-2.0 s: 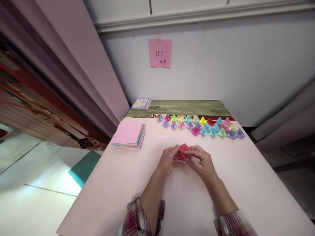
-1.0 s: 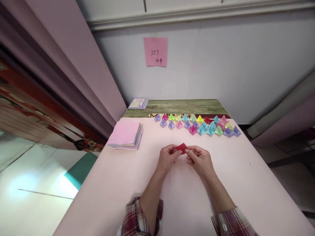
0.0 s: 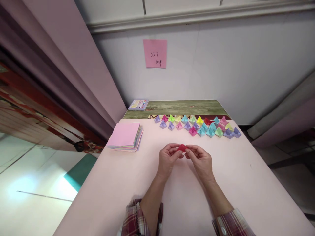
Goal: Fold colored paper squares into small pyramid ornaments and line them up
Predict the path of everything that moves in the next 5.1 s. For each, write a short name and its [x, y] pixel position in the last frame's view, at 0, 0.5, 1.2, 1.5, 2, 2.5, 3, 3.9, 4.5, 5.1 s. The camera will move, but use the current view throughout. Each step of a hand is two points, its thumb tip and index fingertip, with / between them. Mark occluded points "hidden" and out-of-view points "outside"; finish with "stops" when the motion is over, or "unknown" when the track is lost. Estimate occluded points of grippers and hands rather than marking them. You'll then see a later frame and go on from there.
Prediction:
red origami pyramid: [182, 148] [183, 151] [184, 154] [183, 158] [180, 150] [179, 149] [181, 147] [185, 155] stops
left hand: [183, 151]/[179, 145] [183, 151]/[182, 149] [181, 150]/[180, 153] [182, 154]/[180, 156] [178, 149]/[177, 152] [176, 147]/[177, 149] [179, 149]/[179, 150] [185, 156]/[183, 153] [187, 160]/[186, 163] [184, 158]/[184, 159]
right hand: [187, 150]/[187, 146] [186, 151]/[185, 150] [183, 153]/[184, 158] [185, 152]/[184, 158] [180, 155]/[182, 160] [187, 150]/[187, 150] [185, 152]/[184, 149] [186, 156]/[185, 159] [188, 159]/[187, 162] [188, 158]/[187, 161]

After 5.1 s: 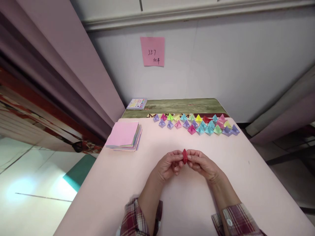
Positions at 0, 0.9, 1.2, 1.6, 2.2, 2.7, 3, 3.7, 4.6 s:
red origami pyramid: [185, 156] [181, 150] [179, 152] [181, 153] [181, 150] stops
left hand: [183, 156]/[183, 157] [184, 153]/[182, 154] [184, 154]/[181, 155] [182, 152]/[183, 154] [181, 151]/[184, 153] [183, 151]/[183, 151] [185, 152]/[184, 152] [182, 150]/[180, 147] [183, 149]/[179, 146]
right hand: [187, 156]/[186, 160] [183, 151]/[183, 149] [182, 152]/[181, 150] [184, 152]/[181, 149] [190, 156]/[181, 152] [183, 151]/[183, 152] [184, 152]/[185, 154] [184, 150]/[184, 148] [184, 150]/[187, 147]

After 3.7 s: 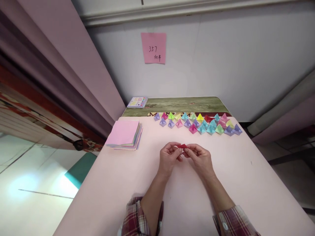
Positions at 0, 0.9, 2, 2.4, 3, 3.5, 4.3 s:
left hand: [183, 149]/[181, 146] [184, 149]/[180, 146] [175, 146]/[174, 144] [175, 147]/[178, 137] [177, 148]/[179, 149] [174, 148]/[175, 146] [179, 150]/[181, 151]
right hand: [186, 149]/[185, 148] [185, 150]/[188, 147] [187, 155]/[188, 145] [192, 147]/[190, 147] [191, 148]/[189, 148] [186, 148]/[185, 148] [184, 150]/[182, 151]

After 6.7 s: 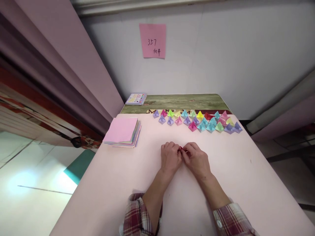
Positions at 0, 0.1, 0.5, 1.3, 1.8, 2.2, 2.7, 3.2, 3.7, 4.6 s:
red origami pyramid: [181, 149] [181, 150] [181, 149] [183, 151] [182, 150] [182, 150] [182, 154] [181, 157] [182, 154] [181, 154]
left hand: [178, 151]/[181, 152] [179, 151]/[181, 152] [178, 151]/[181, 152] [179, 153]/[184, 153] [176, 150]/[176, 152] [177, 149]/[177, 152] [177, 150]/[181, 149] [179, 155]/[184, 156] [178, 153]/[183, 156] [166, 141]/[168, 140]
right hand: [184, 151]/[184, 151] [185, 151]/[184, 151] [185, 151]/[182, 151] [186, 152]/[184, 153] [185, 153]/[183, 154] [184, 153]/[182, 153] [188, 156]/[187, 155] [185, 162]/[183, 160] [184, 159]/[183, 161] [186, 158]/[185, 159]

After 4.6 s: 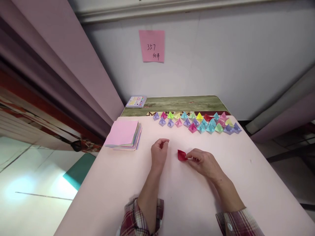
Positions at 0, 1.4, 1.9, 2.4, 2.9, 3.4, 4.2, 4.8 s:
red origami pyramid: [182, 155] [184, 129] stops
pink paper square: [122, 132] [122, 132] [122, 132] [123, 134] [122, 133] [163, 140] [176, 161] [178, 156]
left hand: [167, 142]/[169, 141] [161, 140]/[160, 139] [134, 138]/[127, 131] [121, 139]/[119, 136] [126, 144]/[122, 144] [166, 156]/[170, 156] [175, 176]/[170, 161] [168, 161]/[164, 147]
right hand: [187, 159]/[186, 160] [201, 170]/[200, 172] [203, 171]/[200, 173] [201, 171]/[199, 173] [201, 172]/[199, 173] [204, 174]/[203, 169] [193, 165]/[190, 164] [189, 157]/[192, 147]

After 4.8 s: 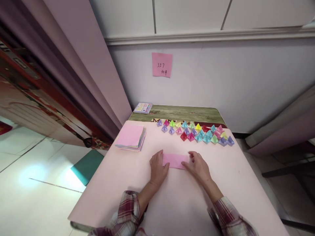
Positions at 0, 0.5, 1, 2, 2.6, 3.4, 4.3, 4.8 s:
pink paper square: [176, 161] [173, 162] [179, 154] [180, 155] [182, 160] [185, 171] [179, 168] [183, 175]
left hand: [167, 164]/[164, 151] [167, 165]/[163, 152] [171, 156]/[179, 159] [180, 157]/[181, 155] [186, 165]/[183, 159] [178, 158]/[181, 157] [178, 165]/[180, 168] [179, 168]/[181, 173]
right hand: [185, 162]/[188, 154] [181, 166]/[184, 163] [183, 157]/[187, 144] [195, 169]/[196, 168] [191, 166]/[190, 158] [188, 172]/[186, 173] [196, 162]/[191, 163] [184, 168]/[180, 166]

